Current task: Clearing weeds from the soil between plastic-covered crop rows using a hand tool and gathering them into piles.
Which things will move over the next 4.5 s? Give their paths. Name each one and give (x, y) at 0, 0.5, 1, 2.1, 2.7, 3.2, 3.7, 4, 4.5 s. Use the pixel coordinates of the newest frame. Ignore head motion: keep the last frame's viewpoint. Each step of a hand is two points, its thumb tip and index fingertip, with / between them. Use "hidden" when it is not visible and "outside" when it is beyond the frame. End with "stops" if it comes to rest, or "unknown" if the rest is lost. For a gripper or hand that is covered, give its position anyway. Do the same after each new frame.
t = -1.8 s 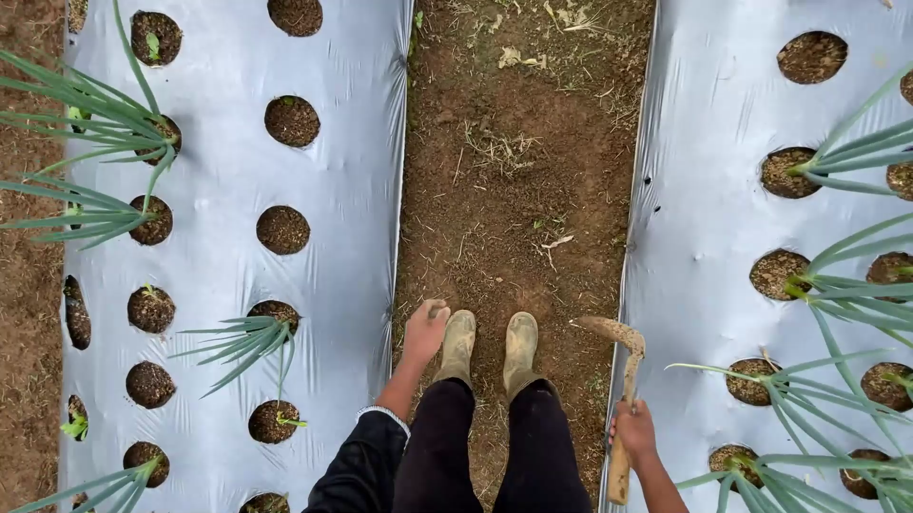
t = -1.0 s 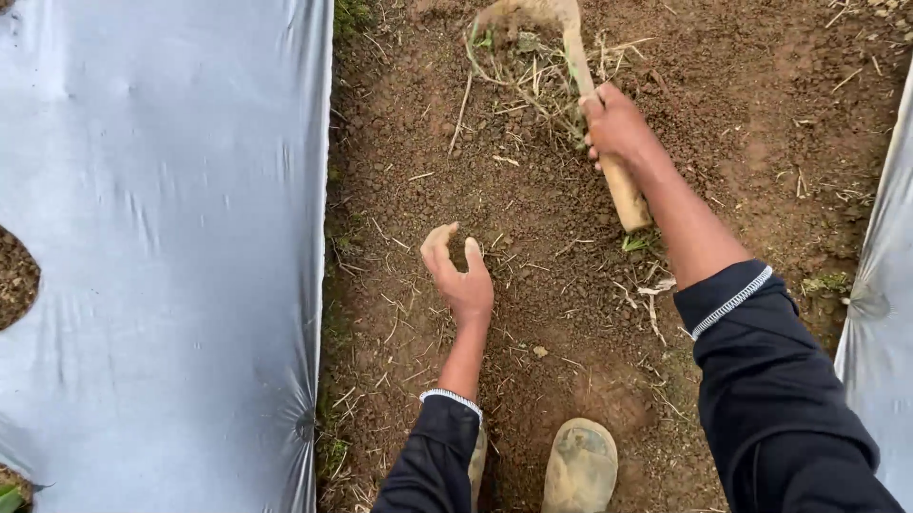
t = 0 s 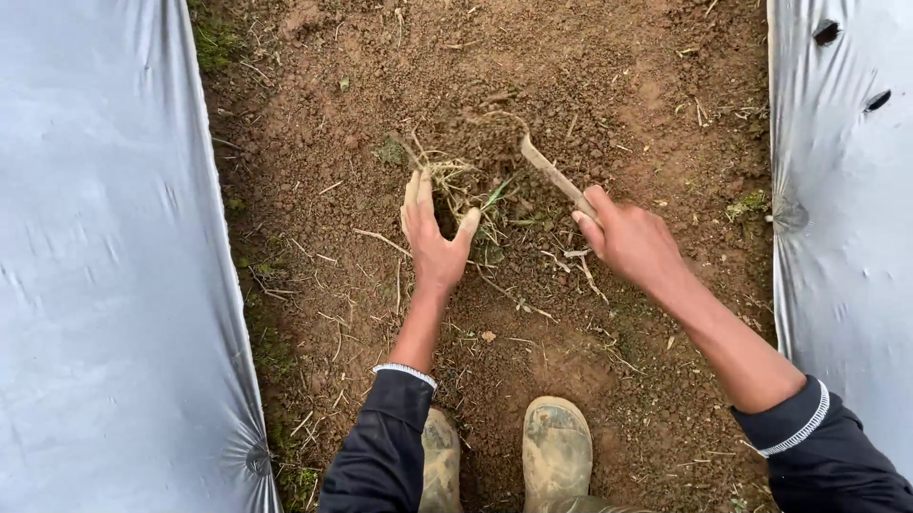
sickle with wooden handle: (553, 174) (707, 155) (689, 140) (667, 121) stops
clump of grassy weeds and soil: (459, 197) (538, 228) (490, 178) (461, 181) (473, 165) (480, 165) (475, 200) (483, 192) (487, 208)
left hand: (476, 210)/(426, 169) (592, 296)/(634, 233) (539, 227)/(535, 180) (494, 210)/(437, 160) (495, 184)/(464, 142) (481, 174)/(478, 154) (411, 125)/(385, 106) (454, 139)/(460, 124) (482, 189)/(457, 130)
right hand: (584, 225)/(587, 218) (690, 206)/(690, 201) (670, 180)/(665, 174) (633, 139)/(643, 117) (492, 159)/(485, 124) (502, 162)/(491, 151) (441, 112)/(431, 103) (479, 118)/(459, 116) (493, 231)/(541, 180)

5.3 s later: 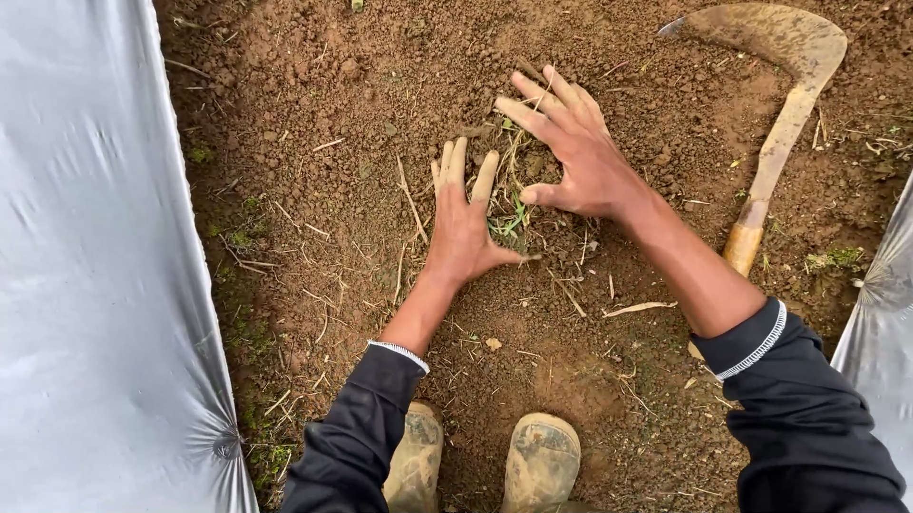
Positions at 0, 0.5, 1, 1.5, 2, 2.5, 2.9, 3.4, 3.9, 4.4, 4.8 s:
clump of grassy weeds and soil: (514, 200) (504, 200) (533, 185) (519, 186) (529, 206) (554, 231) (591, 294) hidden hidden hidden hidden
left hand: (535, 254)/(489, 159) (515, 288)/(426, 211) (556, 246)/(550, 207) (547, 245)/(498, 132) (549, 275)/(519, 158) (560, 307)/(543, 185) (602, 417)/(586, 224) unknown
right hand: (528, 197)/(497, 102) (563, 170)/(557, 98) (626, 158)/(608, 89) (519, 199)/(510, 108) (528, 221)/(529, 150) (559, 238)/(559, 173) (601, 309)/(603, 201) unknown

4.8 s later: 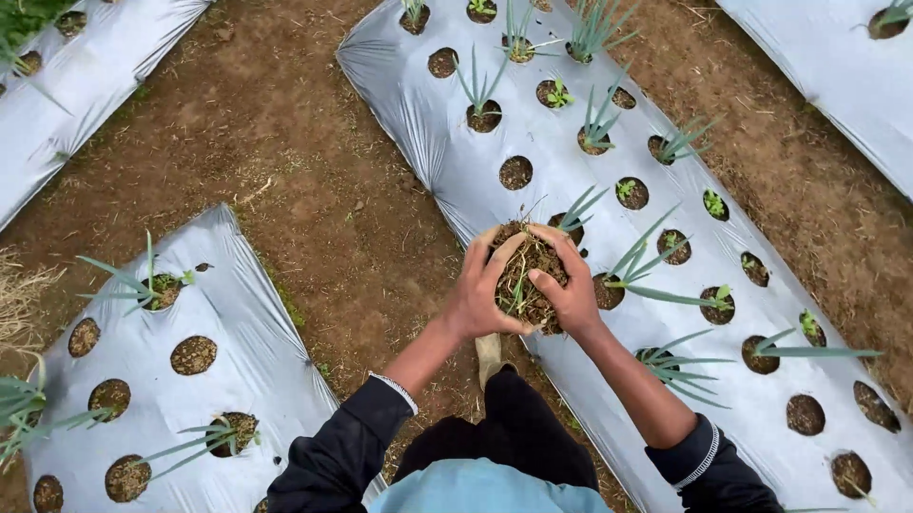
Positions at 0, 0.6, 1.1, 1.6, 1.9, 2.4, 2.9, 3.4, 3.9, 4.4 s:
clump of grassy weeds and soil: (525, 278) (417, 172) (342, 79) outside outside outside outside outside outside outside
left hand: (539, 338)/(522, 234) (365, 90)/(313, 33) outside outside outside outside outside outside outside outside
right hand: (528, 269)/(529, 226) (325, 40)/(312, 19) outside outside outside outside outside outside outside outside

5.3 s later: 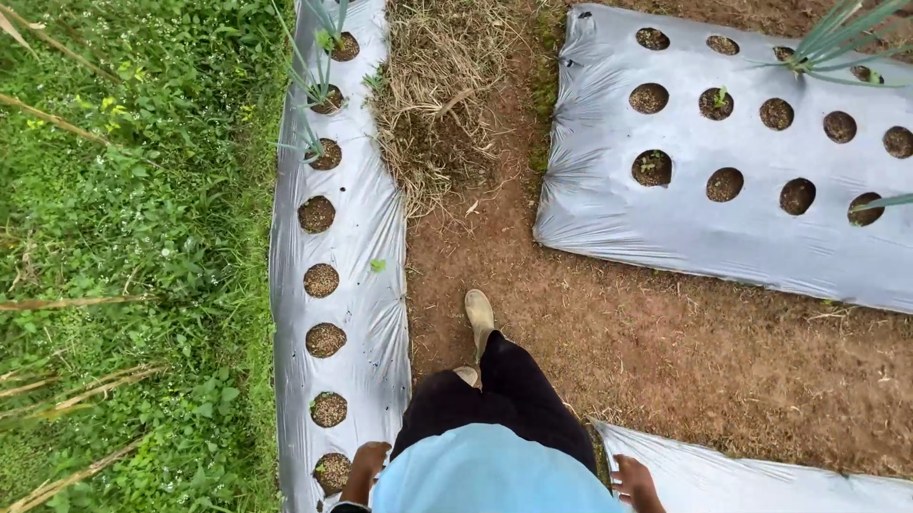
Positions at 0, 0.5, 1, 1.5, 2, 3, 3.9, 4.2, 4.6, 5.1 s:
left hand: (385, 448)/(395, 443) (463, 337)/(460, 332) outside outside outside outside outside outside outside outside
right hand: (616, 454)/(613, 461) outside outside outside outside outside outside outside outside outside

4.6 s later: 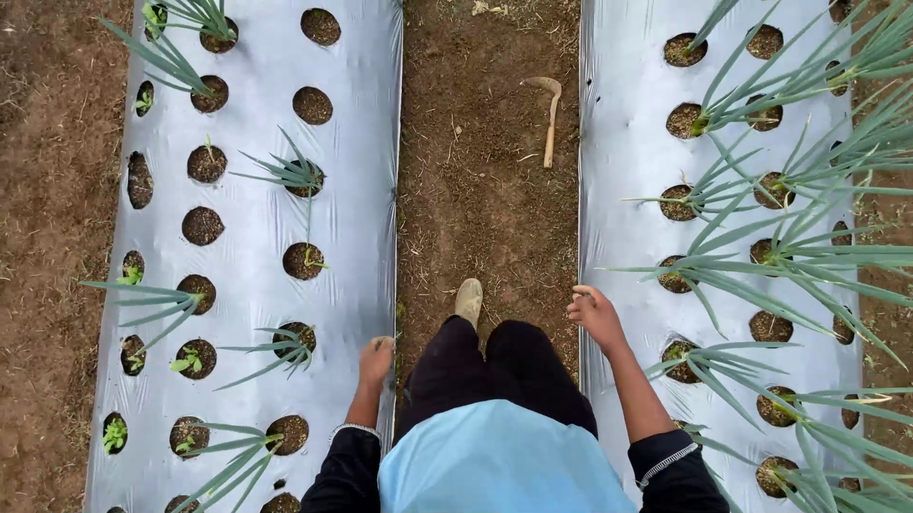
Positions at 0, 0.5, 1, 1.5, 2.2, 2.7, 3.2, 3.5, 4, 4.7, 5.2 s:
sickle with wooden handle: (552, 114) (552, 114) (552, 114) (550, 109) (554, 28) (524, 44) (538, 35) (525, 33) (528, 32) (534, 31) (529, 22)
small green grass sprig: hidden hidden hidden hidden outside outside outside (529, 0) outside (503, 8) (501, 8)
left hand: (391, 338)/(390, 339) (404, 167)/(404, 176) (460, 9)/(457, 18) (516, 47)/(514, 50) (523, 27)/(518, 20) (521, 25)/(520, 26) (517, 3)/outside (524, 0)/outside (516, 4)/(519, 2) (502, 10)/(501, 11) (497, 9)/(499, 6)
right hand: (575, 295)/(571, 289) (587, 214)/(585, 223) (568, 86)/(569, 89) (539, 130)/(549, 138) (536, 45)/(541, 42) (504, 54)/(507, 54) (518, 42)/(523, 42) (508, 42)/(509, 41) (510, 41)/(512, 40) (518, 37)/(518, 38) (515, 26)/(514, 28)

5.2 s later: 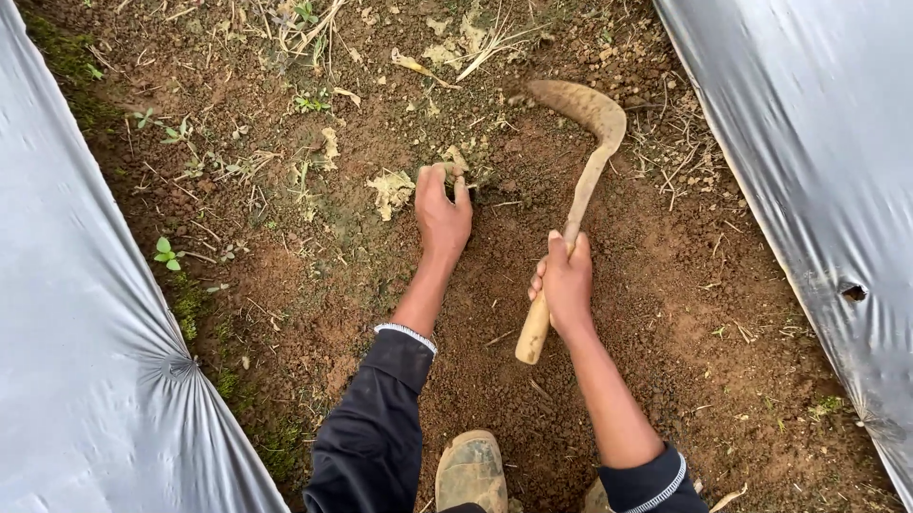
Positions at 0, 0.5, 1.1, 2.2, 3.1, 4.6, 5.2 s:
sickle with wooden handle: (582, 197) (512, 196) (560, 185) (565, 226) (563, 231) (502, 220) (543, 202)
bunch of pale dried leaves and weeds: (414, 185) (416, 186) (415, 183) (415, 190) (415, 196) (415, 196) (441, 221)
left hand: (458, 183)/(460, 177) (439, 188)/(432, 178) (433, 193)/(418, 174) (465, 197)/(462, 171) (502, 220)/(495, 189) (421, 228)/(387, 196) (457, 219)/(405, 180)
right hand: (553, 238)/(546, 238) (509, 237)/(502, 245) (551, 227)/(543, 232) (546, 269)/(538, 268) (548, 276)/(538, 274) (515, 265)/(514, 270) (557, 257)/(558, 256)

